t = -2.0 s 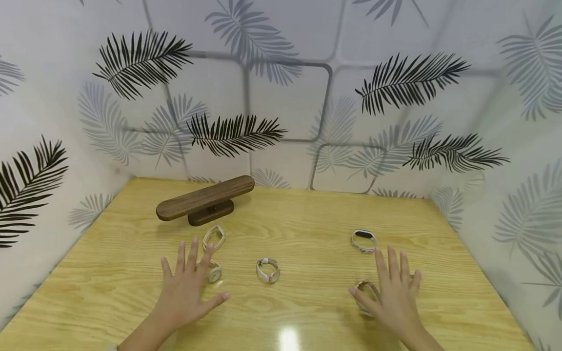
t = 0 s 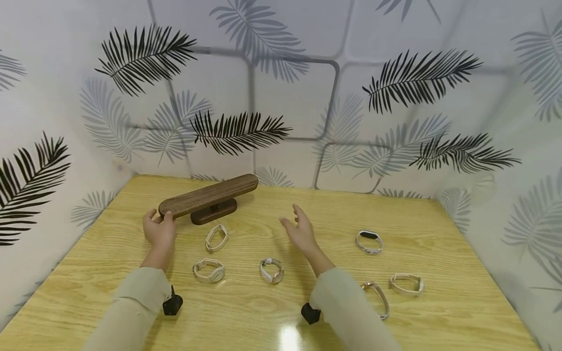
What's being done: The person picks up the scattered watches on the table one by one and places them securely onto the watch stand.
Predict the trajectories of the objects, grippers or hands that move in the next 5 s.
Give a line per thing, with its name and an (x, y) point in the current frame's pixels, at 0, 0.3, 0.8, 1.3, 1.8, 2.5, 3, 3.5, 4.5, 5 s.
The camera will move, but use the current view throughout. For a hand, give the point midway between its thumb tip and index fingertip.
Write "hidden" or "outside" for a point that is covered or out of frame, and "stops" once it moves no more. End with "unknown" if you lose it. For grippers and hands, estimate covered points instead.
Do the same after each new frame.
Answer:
wooden watch stand: (209, 198) (210, 197) (218, 197) (238, 205) (251, 208) (262, 210) (272, 213) (288, 218) (305, 234) (307, 237)
left hand: (172, 207) (175, 207) (183, 205) (198, 204) (210, 204) (221, 206) (230, 209) (244, 213) (259, 227) (260, 229)
right hand: (289, 208) (286, 206) (289, 208) (290, 201) (297, 203) (307, 206) (318, 210) (332, 215) (351, 230) (354, 234)

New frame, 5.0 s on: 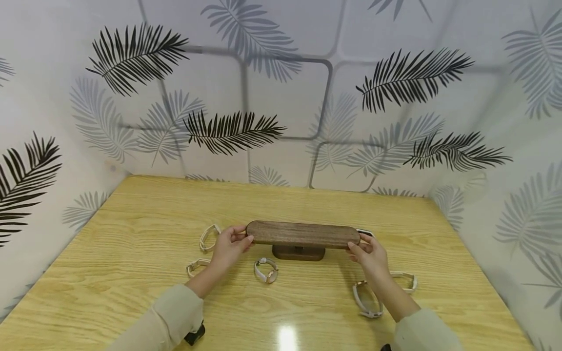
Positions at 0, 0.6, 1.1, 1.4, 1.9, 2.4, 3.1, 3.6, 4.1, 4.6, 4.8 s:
small rose-gold watch with white strap: (266, 270) (266, 270) (272, 272) (276, 273) (290, 272) (292, 276) (297, 275) (315, 273) (355, 266) (370, 256) (369, 250)
left hand: (255, 229) (260, 250) (278, 263) (282, 263) (290, 262) (290, 266) (294, 265) (280, 245) (270, 228) stops
right hand: (348, 233) (351, 234) (340, 256) (313, 266) (298, 263) (299, 263) (296, 268) (312, 268) (348, 260) (362, 251) (362, 245)

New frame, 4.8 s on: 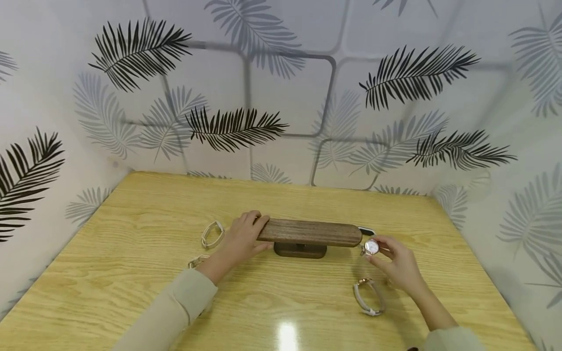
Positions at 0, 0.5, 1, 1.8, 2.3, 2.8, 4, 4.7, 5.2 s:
small rose-gold watch with white strap: (371, 249) (363, 237) (360, 235) (350, 236) (346, 235) (329, 234) (316, 233) stops
right hand: (363, 243) (356, 232) (352, 231) (345, 231) (339, 231) (325, 230) (311, 230) stops

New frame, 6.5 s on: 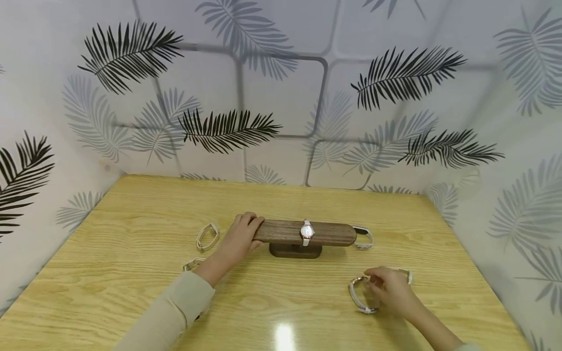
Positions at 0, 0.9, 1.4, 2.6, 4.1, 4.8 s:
larger round watch with white strap: (364, 294) (357, 296) (355, 282) (365, 238) (351, 232) (351, 232)
right hand: (360, 272) (357, 275) (361, 267) (360, 241) (349, 228) (345, 229)

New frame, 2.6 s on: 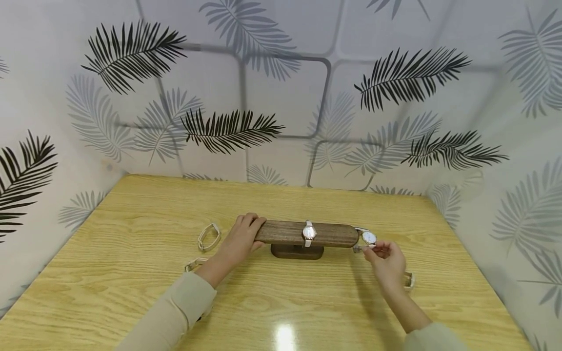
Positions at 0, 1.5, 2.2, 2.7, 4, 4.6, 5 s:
larger round watch with white strap: (368, 240) (355, 234) (354, 234) (353, 235) (333, 236) (325, 236) (325, 236)
right hand: (363, 242) (351, 229) (347, 230) (346, 231) (327, 233) (320, 232) (319, 232)

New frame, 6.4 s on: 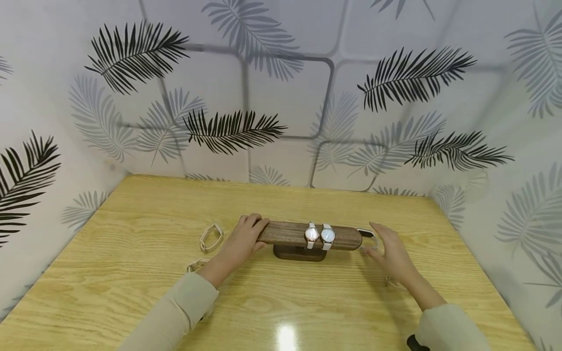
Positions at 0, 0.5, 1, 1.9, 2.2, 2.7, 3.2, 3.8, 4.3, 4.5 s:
white fitness band with black screen: (366, 240) (366, 240) (367, 243) (374, 233) (373, 229) (366, 236) (357, 240) (352, 238) (347, 238) (343, 238)
right hand: (362, 231) (371, 231) (369, 237) (378, 231) (372, 224) (364, 225) (356, 227) (351, 225) (346, 220) (342, 220)

